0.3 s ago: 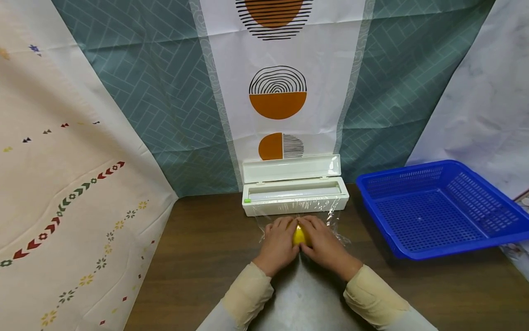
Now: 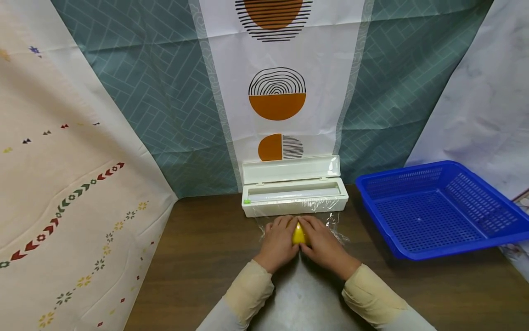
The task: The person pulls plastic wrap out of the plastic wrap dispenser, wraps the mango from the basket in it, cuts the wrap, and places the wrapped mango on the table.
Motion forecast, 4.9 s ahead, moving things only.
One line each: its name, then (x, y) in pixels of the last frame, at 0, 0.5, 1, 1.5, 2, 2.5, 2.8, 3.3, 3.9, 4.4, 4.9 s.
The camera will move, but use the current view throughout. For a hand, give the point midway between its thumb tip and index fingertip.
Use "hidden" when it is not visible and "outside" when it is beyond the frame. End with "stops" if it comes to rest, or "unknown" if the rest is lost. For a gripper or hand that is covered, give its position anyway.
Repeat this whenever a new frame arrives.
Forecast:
yellow mango: (298, 234) (300, 231) (300, 229) (300, 228) (299, 228) (297, 228) (297, 228) (297, 227) (299, 224) (300, 220) (299, 209)
clear plastic wrap: (299, 211) (299, 210) (298, 209) (298, 208) (298, 207) (298, 208) (297, 207) (296, 205) (297, 205) (297, 204) (297, 198)
left hand: (296, 231) (295, 229) (293, 228) (292, 227) (287, 227) (284, 227) (283, 227) (282, 226) (283, 225) (282, 220) (281, 206)
right hand: (297, 231) (298, 230) (299, 229) (298, 227) (298, 228) (298, 229) (299, 228) (300, 226) (308, 223) (309, 219) (309, 207)

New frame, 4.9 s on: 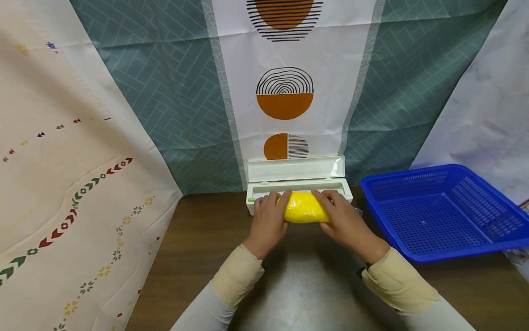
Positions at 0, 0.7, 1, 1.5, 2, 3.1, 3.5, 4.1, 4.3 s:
yellow mango: (304, 208) (303, 190) (302, 186) (302, 179) (302, 173) (304, 167) (304, 167) (306, 183) (307, 192)
clear plastic wrap: (303, 198) (303, 190) (301, 187) (301, 185) (301, 189) (302, 188) (302, 189) stops
left hand: (286, 205) (285, 188) (284, 184) (284, 177) (284, 171) (284, 165) (284, 165) (284, 182) (283, 190)
right hand: (314, 207) (313, 189) (312, 184) (312, 176) (313, 170) (314, 164) (316, 164) (318, 180) (320, 189)

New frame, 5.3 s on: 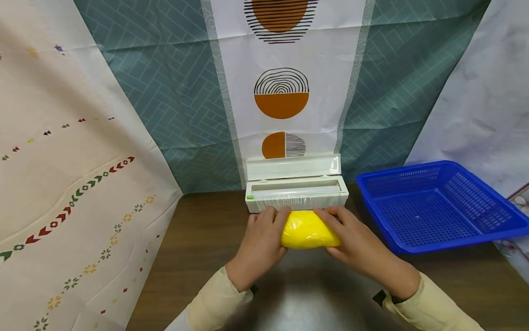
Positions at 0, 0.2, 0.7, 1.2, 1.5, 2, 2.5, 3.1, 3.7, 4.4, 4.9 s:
yellow mango: (308, 230) (307, 237) (306, 251) (306, 257) (305, 258) (302, 257) (299, 257) (300, 253) (302, 248) (302, 242) (301, 236)
clear plastic wrap: (299, 203) (300, 207) (301, 217) (301, 222) (301, 223) (299, 221) (299, 222) (300, 219) (300, 218) (300, 215) (301, 213)
left hand: (287, 229) (286, 236) (285, 250) (285, 256) (286, 258) (287, 257) (287, 259) (297, 253) (298, 252) (295, 245) (295, 238)
right hand: (318, 227) (316, 235) (316, 250) (317, 257) (315, 258) (304, 259) (298, 258) (297, 255) (296, 249) (299, 238) (302, 241)

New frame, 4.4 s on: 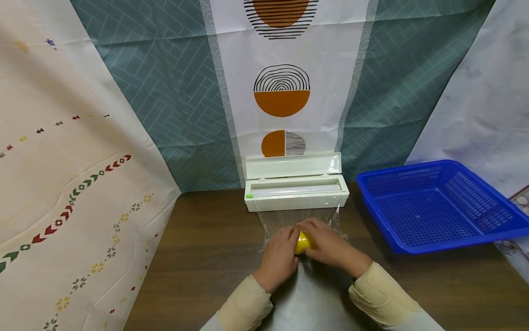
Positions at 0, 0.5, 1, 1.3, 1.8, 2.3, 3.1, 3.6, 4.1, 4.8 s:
yellow mango: (302, 242) (301, 235) (301, 231) (299, 229) (300, 226) (301, 222) (301, 219) (300, 221) (300, 220) (301, 216)
clear plastic wrap: (300, 214) (300, 213) (301, 209) (300, 208) (300, 205) (301, 204) (300, 201) stops
left hand: (295, 245) (295, 237) (295, 232) (295, 233) (294, 229) (293, 224) (292, 220) (290, 220) stops
right hand: (299, 237) (302, 241) (300, 235) (300, 230) (300, 227) (301, 224) (303, 219) (303, 222) (304, 220) (311, 216)

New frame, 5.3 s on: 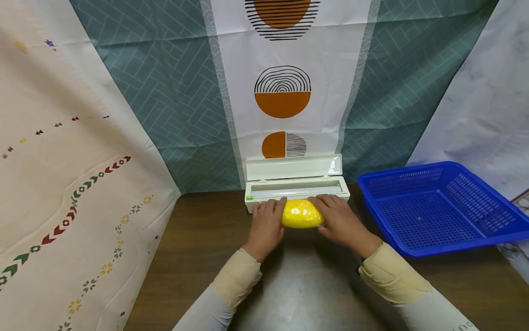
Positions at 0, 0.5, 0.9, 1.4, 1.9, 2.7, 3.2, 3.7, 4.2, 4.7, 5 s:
yellow mango: (301, 213) (300, 200) (300, 189) (300, 179) (299, 174) (300, 168) (301, 174) (303, 195) (306, 223) (306, 242) (305, 247)
clear plastic wrap: (300, 201) (299, 196) (299, 189) (299, 185) (298, 188) (299, 187) (300, 187) (302, 193) (302, 202) (300, 213) (299, 215)
left hand: (282, 212) (281, 198) (280, 187) (279, 177) (279, 171) (277, 165) (278, 172) (279, 193) (282, 220) (283, 241) (282, 245)
right hand: (311, 213) (312, 200) (311, 189) (311, 178) (311, 172) (312, 165) (314, 172) (318, 194) (320, 222) (318, 241) (317, 245)

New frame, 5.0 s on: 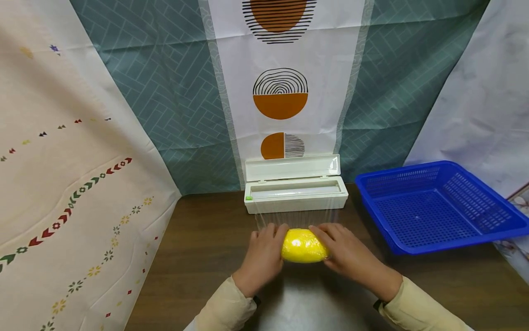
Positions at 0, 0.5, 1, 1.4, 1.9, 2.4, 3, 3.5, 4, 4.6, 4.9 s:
yellow mango: (303, 246) (303, 251) (301, 250) (297, 249) (296, 247) (299, 243) (298, 236) (296, 228) (297, 224) (298, 220) (297, 218)
clear plastic wrap: (298, 214) (298, 220) (297, 218) (296, 217) (298, 219) (298, 217) (297, 212) (298, 208) stops
left hand: (281, 244) (282, 248) (283, 251) (282, 251) (282, 248) (294, 244) (295, 240) (294, 228) (295, 223) (293, 219) (293, 218)
right hand: (316, 243) (314, 248) (306, 251) (299, 251) (299, 251) (299, 242) (298, 231) (298, 229) (297, 224) (298, 218) (298, 217)

